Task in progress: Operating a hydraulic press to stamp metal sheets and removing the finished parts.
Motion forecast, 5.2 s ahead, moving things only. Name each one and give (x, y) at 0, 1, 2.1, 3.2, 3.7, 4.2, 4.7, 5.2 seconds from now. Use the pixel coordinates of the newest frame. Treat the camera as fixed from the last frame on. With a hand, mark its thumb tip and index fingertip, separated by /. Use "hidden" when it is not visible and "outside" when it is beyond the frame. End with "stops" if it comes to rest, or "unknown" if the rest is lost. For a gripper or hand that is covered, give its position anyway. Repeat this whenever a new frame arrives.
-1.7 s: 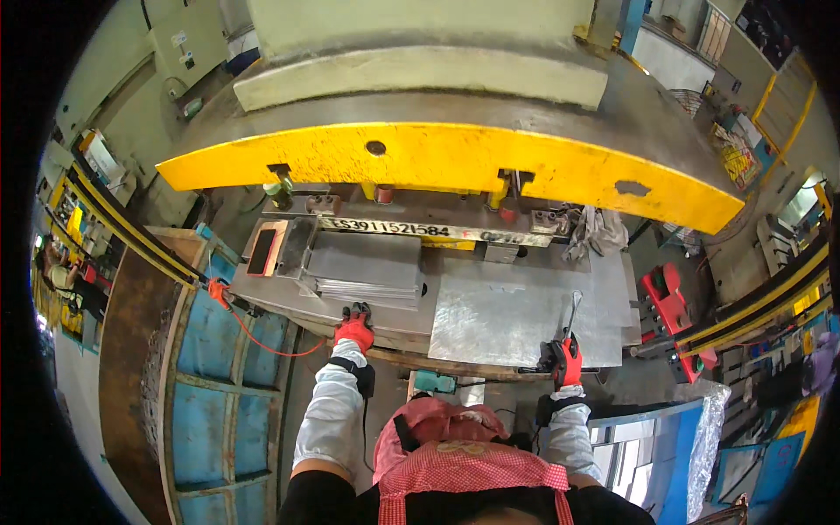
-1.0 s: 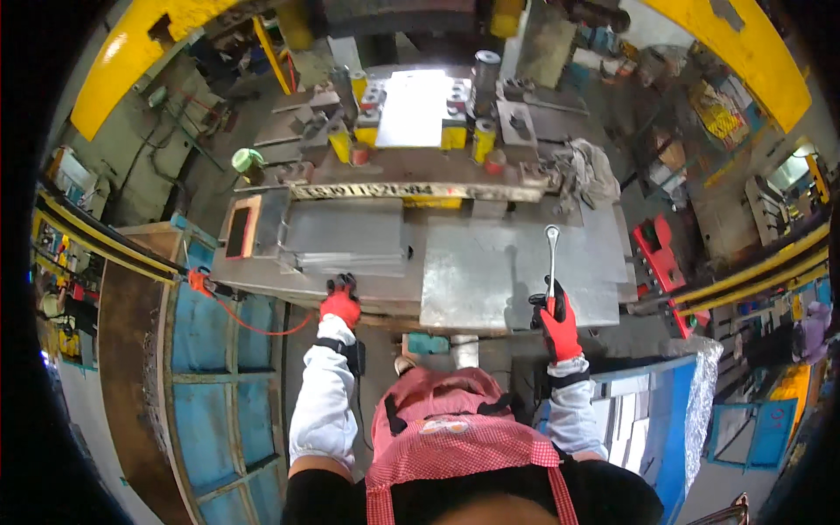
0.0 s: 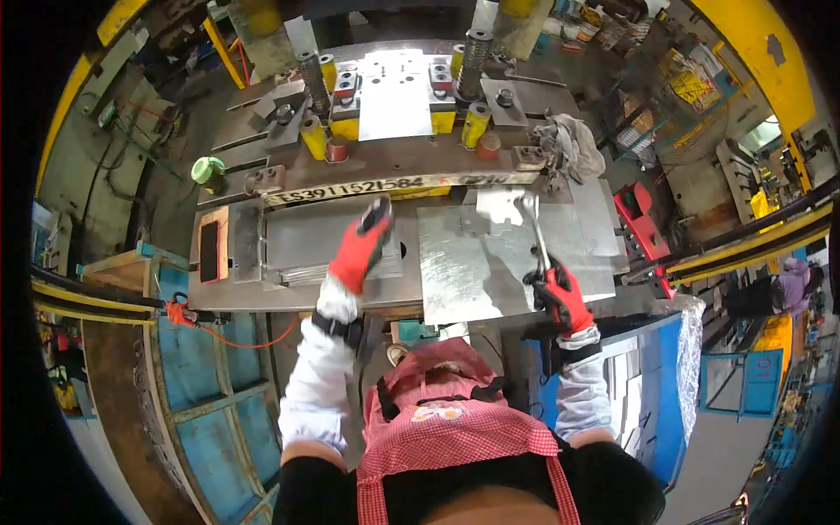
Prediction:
metal wrench-like pickup tool: (539, 243) (467, 272) (441, 107) (554, 277) (554, 276) (553, 275) (557, 277) (486, 179)
rectangular metal sheet: (395, 102) (421, 252) (398, 107) (393, 113) stops
small stamped metal plate: (500, 205) (491, 225) (491, 225) (491, 225) (491, 225) (491, 225) (491, 225) hidden
left hand: (387, 221)/(387, 211) (360, 212)/(361, 191) (387, 156)/(402, 150) (374, 151)/(395, 147) (373, 151)/(398, 147) (371, 152)/(390, 151) (368, 149)/(396, 145) (377, 157)/(396, 150)
right hand: (540, 280)/(539, 251) (509, 322)/(506, 266) (445, 130)/(440, 128) (549, 294)/(548, 289) (548, 294)/(551, 296) (548, 295)/(547, 291) (551, 300)/(550, 294) (497, 225)/(492, 205)

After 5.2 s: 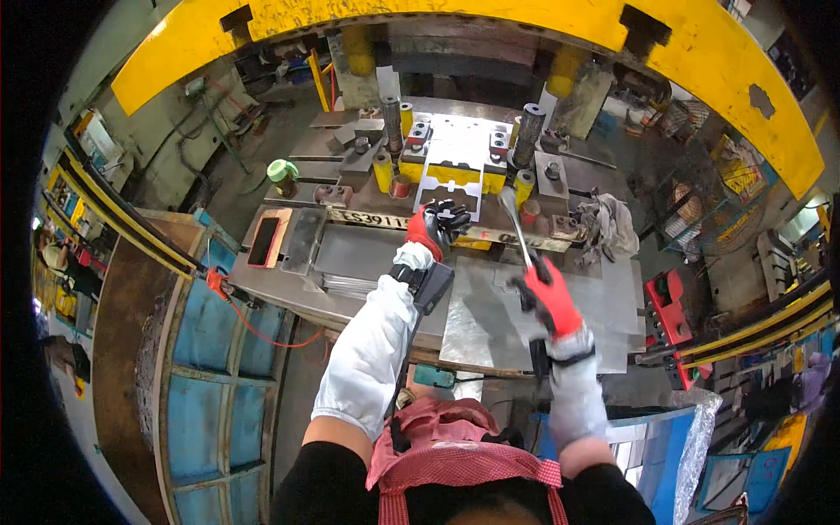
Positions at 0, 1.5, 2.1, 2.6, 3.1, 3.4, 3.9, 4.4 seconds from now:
metal wrench-like pickup tool: (521, 236) (546, 308) (450, 257) (481, 322) (487, 233) (485, 234) (568, 333) (571, 335)
rectangular metal sheet: hidden (383, 258) (377, 253) (401, 254) (460, 172) (454, 167) (456, 171) (450, 164)
left hand: (434, 201)/(452, 199) (292, 343)/(291, 334) (376, 282)/(396, 275) (393, 287)/(393, 273) (415, 182)/(430, 180) (435, 201)/(453, 200) (438, 195)/(448, 196) (433, 194)/(444, 190)
right hand: (523, 278)/(523, 261) (531, 338)/(542, 319) (467, 290)/(465, 260) (507, 365)/(498, 324) (493, 280)/(492, 251) (497, 279)/(495, 250) (557, 367)/(574, 341) (558, 366)/(571, 344)

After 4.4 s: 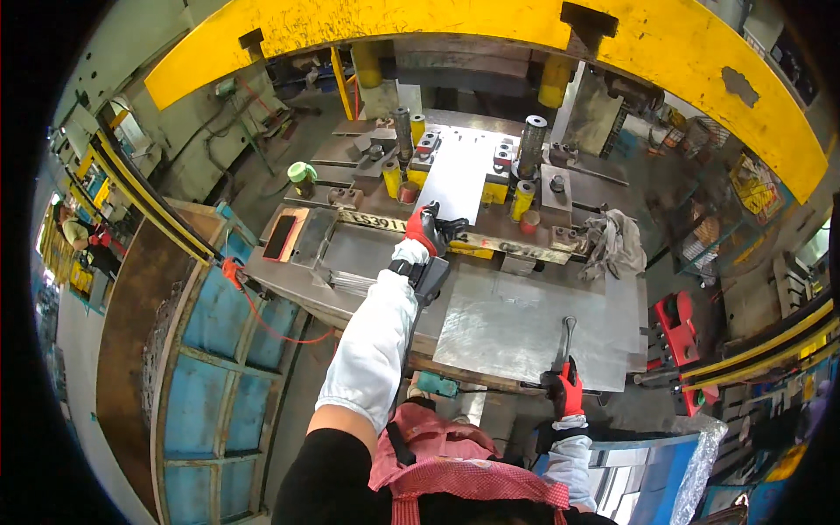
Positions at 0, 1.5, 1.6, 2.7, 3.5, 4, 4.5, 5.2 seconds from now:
metal wrench-like pickup tool: (567, 348) (564, 347) (561, 346) (541, 328) (561, 353) (564, 358) stops
rectangular metal sheet: (457, 176) (447, 176) (439, 176) (456, 186) (461, 162) stops
left hand: (435, 202)/(447, 200) (421, 204)/(427, 198) (417, 204)/(423, 198) (439, 211)/(454, 213) (443, 182)/(463, 186) (379, 337)/(382, 312) stops
right hand: (551, 378)/(567, 357) (553, 372)/(560, 357) (551, 371)/(558, 357) (537, 363)/(544, 341) (550, 378)/(548, 378) (552, 381)/(557, 372) (552, 381)/(554, 382) (551, 382)/(554, 378)

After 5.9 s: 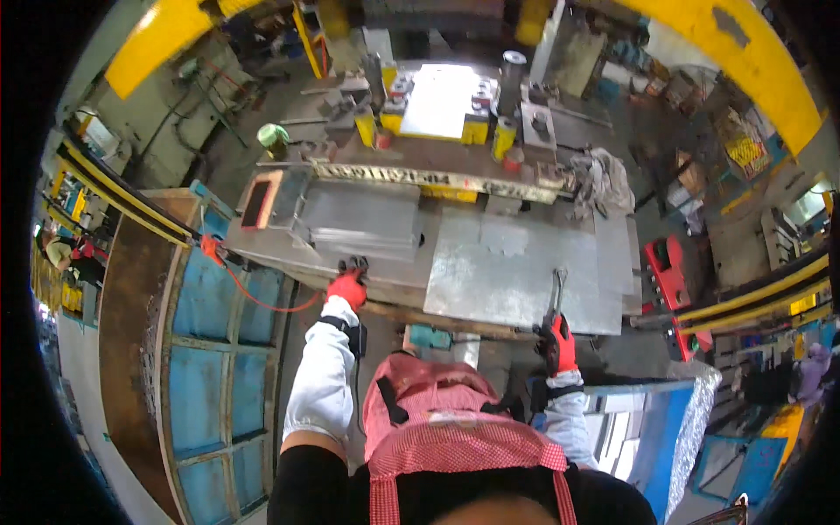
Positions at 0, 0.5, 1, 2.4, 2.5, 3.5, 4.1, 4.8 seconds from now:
metal wrench-like pickup tool: (555, 302) (543, 241) (471, 103) (507, 268) (514, 265) (452, 244) (462, 123) (557, 305)
rectangular metal sheet: (437, 102) (437, 102) (437, 102) (382, 161) (383, 171) (399, 231) (428, 112) (427, 118)
left hand: (362, 285)/(364, 268) (367, 289)/(368, 269) (367, 291)/(369, 265) (356, 187)/(374, 178) (355, 210)/(367, 197) (344, 195)/(361, 175) (411, 155)/(431, 152) (404, 151)/(426, 151)
right hand: (550, 323)/(549, 318) (533, 283)/(552, 251) (477, 113)/(473, 117) (517, 298)/(514, 288) (526, 299)/(516, 287) (481, 301)/(470, 257) (467, 144)/(465, 138) (551, 331)/(558, 317)

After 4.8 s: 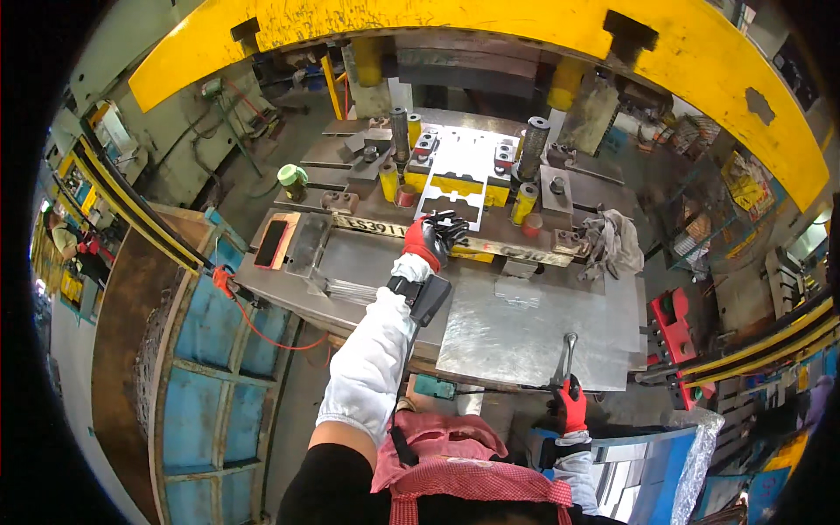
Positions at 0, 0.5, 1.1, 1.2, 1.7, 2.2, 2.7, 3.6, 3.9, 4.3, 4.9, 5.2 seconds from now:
metal wrench-like pickup tool: (567, 365) (565, 363) (560, 360) (567, 364) (566, 364) (549, 312) (474, 166) (536, 317) (461, 270) (449, 254) (500, 307) (489, 249)
rectangular metal sheet: hidden hidden hidden hidden hidden hidden hidden (382, 262) (382, 262) (379, 257) (458, 220) (459, 185)
left hand: (430, 210)/(451, 211) (429, 211)/(447, 211) (435, 215)/(447, 210) (446, 220)/(458, 211) (439, 213)/(449, 208) (432, 210)/(442, 211) (418, 224)/(435, 223) (173, 329)/(183, 323) (355, 351)/(370, 351) (388, 267)/(410, 265) (427, 233)/(441, 230) (426, 193)/(440, 191)
right hand: (560, 389)/(566, 376) (555, 389)/(563, 377) (554, 389)/(566, 375) (556, 390)/(566, 376) (561, 384)/(561, 383) (542, 352)/(552, 328) (477, 186)/(474, 189) (542, 344)/(541, 332) (478, 292)/(478, 285) (469, 280)/(471, 276) (509, 359)/(508, 328) (499, 291)/(496, 274)

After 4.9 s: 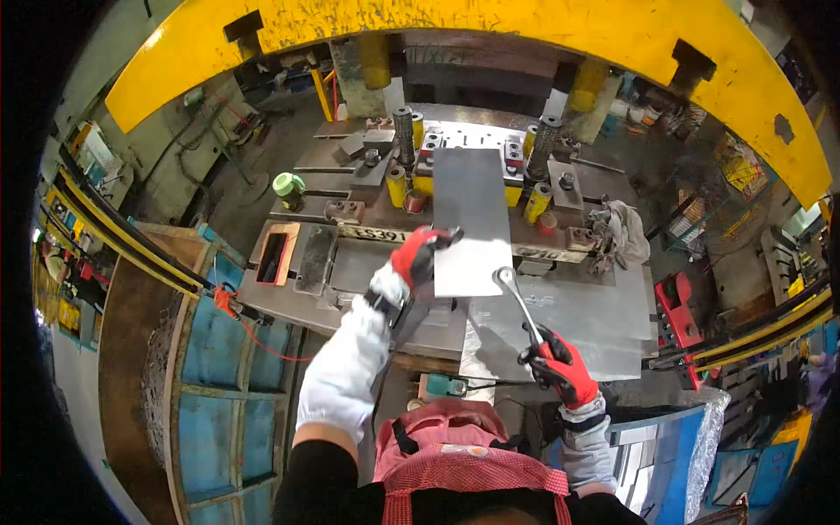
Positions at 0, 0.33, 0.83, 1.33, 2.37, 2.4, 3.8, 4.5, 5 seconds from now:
metal wrench-like pickup tool: (525, 312) (511, 255) (514, 249) (584, 348) (582, 350) (583, 351) (542, 258) (564, 284) (554, 321)
rectangular metal sheet: (471, 223) (468, 186) (468, 181) (460, 180) (449, 177) (451, 177) (464, 178) (460, 194) (468, 166)
small stamped metal plate: hidden hidden hidden hidden hidden hidden hidden (542, 236) (533, 291)
left hand: (443, 241)/(456, 236) (434, 197)/(448, 193) (447, 213)/(461, 212) (438, 208)/(450, 207) (430, 205)/(440, 206) (430, 204)/(440, 206) (442, 212)/(456, 216) (441, 227)/(449, 223) (452, 189)/(460, 192)
right hand: (538, 363)/(533, 331) (525, 298)/(518, 279) (528, 292)/(522, 271) (576, 375)/(586, 354) (579, 373)/(578, 367) (580, 373)/(578, 367) (550, 306)/(549, 277) (562, 323)/(562, 299) (555, 348)/(554, 343)

